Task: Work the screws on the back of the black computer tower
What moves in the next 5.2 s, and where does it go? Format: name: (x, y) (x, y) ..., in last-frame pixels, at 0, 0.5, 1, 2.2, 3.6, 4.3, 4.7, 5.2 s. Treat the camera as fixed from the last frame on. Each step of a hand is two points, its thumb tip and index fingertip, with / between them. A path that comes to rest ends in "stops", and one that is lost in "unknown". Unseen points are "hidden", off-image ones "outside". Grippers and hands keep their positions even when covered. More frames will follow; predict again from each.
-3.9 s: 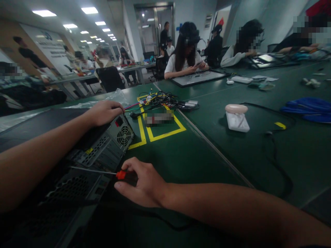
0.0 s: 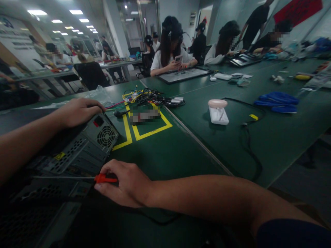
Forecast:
right hand: (92, 188)/(99, 176) (92, 188)/(99, 177) (87, 191)/(98, 178) (93, 187)/(102, 177) (93, 188)/(98, 176) (103, 187)/(102, 177) stops

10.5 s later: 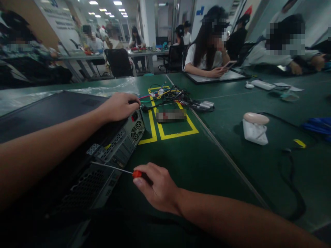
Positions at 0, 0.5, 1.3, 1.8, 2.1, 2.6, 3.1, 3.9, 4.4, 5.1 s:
right hand: (135, 180)/(133, 174) (134, 179)/(137, 175) (133, 177)/(136, 173) (134, 176)/(136, 171) (135, 178)/(138, 171) (134, 179)/(138, 173) (135, 177)/(135, 177) (134, 180)/(139, 174) (133, 180)/(138, 174) (131, 183)/(136, 175)

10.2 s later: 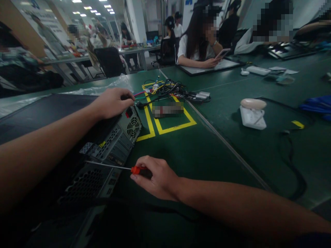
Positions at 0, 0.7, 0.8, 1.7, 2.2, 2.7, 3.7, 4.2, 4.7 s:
right hand: (130, 178)/(134, 172) (130, 178)/(133, 172) (130, 178)/(134, 172) (130, 178)/(134, 171) (130, 178)/(133, 171) (131, 175)/(132, 167) (131, 175)/(135, 168) (134, 173)/(138, 168) (134, 172)/(137, 166)

